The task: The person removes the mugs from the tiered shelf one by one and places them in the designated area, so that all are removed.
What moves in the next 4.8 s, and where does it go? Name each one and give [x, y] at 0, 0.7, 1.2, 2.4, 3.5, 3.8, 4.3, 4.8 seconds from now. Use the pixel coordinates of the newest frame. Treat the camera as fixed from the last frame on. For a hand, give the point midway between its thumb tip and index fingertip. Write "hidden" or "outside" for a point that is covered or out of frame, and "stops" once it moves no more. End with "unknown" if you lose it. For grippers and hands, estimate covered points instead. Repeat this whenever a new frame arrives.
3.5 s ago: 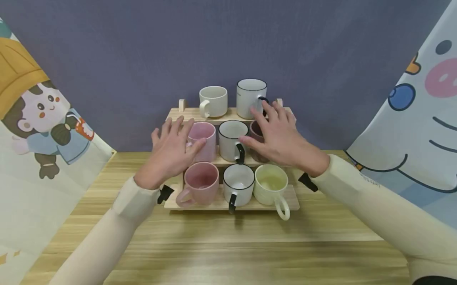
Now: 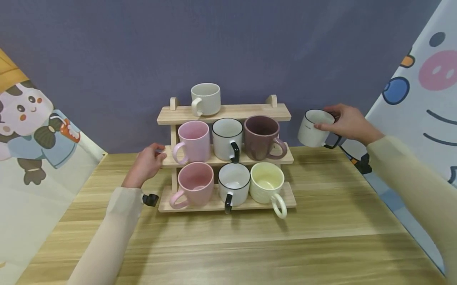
white enamel mug with black rim and handle: [315, 129] [302, 145] [300, 146] [297, 147] stops
left hand: [165, 151] [165, 151] [165, 151] [165, 151] [165, 151] [165, 152] [164, 144] [182, 97]
right hand: [324, 117] [308, 137] [304, 138] [301, 140] [286, 147] stops

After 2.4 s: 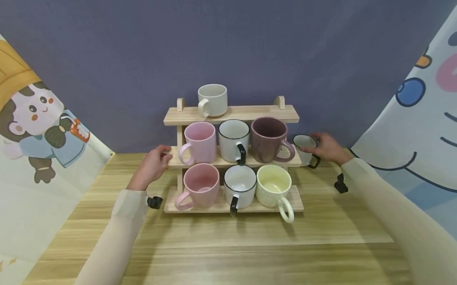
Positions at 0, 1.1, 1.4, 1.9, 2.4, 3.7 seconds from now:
left hand: [171, 152] [171, 152] [171, 152] [170, 144] [189, 98] [217, 87]
right hand: [310, 142] [294, 150] stops

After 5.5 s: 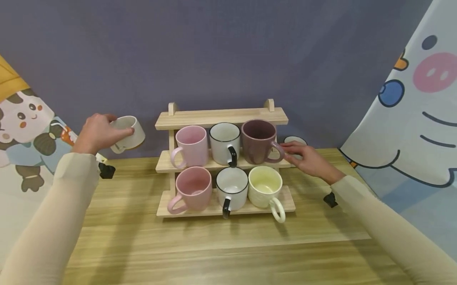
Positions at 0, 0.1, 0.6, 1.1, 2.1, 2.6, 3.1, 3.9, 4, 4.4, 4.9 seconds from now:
small cream mug: [129, 133] [129, 137] [147, 154] [155, 156] [154, 164] stops
light pink mug: [192, 146] [192, 146] [192, 146] [192, 146] [192, 146] [192, 146] [192, 145] [191, 146] [188, 145] [174, 144] [140, 150]
left hand: [125, 125] [127, 132] [147, 152] [152, 156] [150, 149] [165, 136] [191, 137] [191, 136] [187, 135] [171, 133] [136, 140]

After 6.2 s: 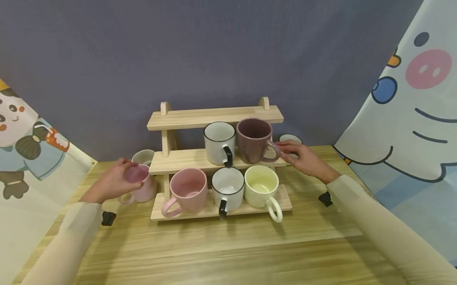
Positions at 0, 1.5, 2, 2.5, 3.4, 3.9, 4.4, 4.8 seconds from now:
left hand: [139, 176] [148, 163] [155, 165] stops
right hand: [281, 152] [280, 152] [281, 152] [287, 143] [257, 129] [250, 128] stops

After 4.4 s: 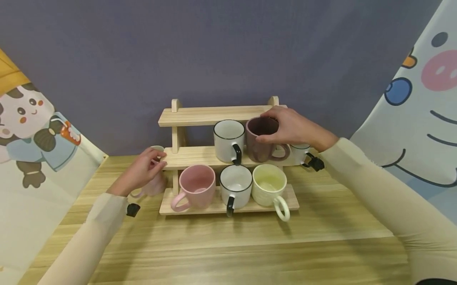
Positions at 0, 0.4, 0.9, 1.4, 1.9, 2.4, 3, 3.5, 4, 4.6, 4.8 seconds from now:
large dark mauve mug: [261, 139] [262, 139] [271, 134] [313, 137] [324, 158] [312, 164] [308, 163] [310, 163] [304, 168] stops
right hand: [261, 128] [262, 128] [270, 123] [316, 125] [325, 149] [314, 157] [311, 156] [311, 153] [300, 144] [274, 137] [262, 134]

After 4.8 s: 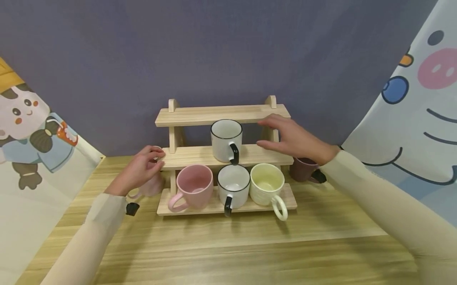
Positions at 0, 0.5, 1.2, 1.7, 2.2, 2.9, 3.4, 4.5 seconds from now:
white enamel mug with black rim and handle: [226, 140] [226, 140] [226, 140] [238, 136] [270, 136] [325, 168] [318, 184] [317, 187]
right hand: [259, 134] [236, 130] [225, 127] [237, 121] [270, 122] [328, 160] [321, 178] [323, 182]

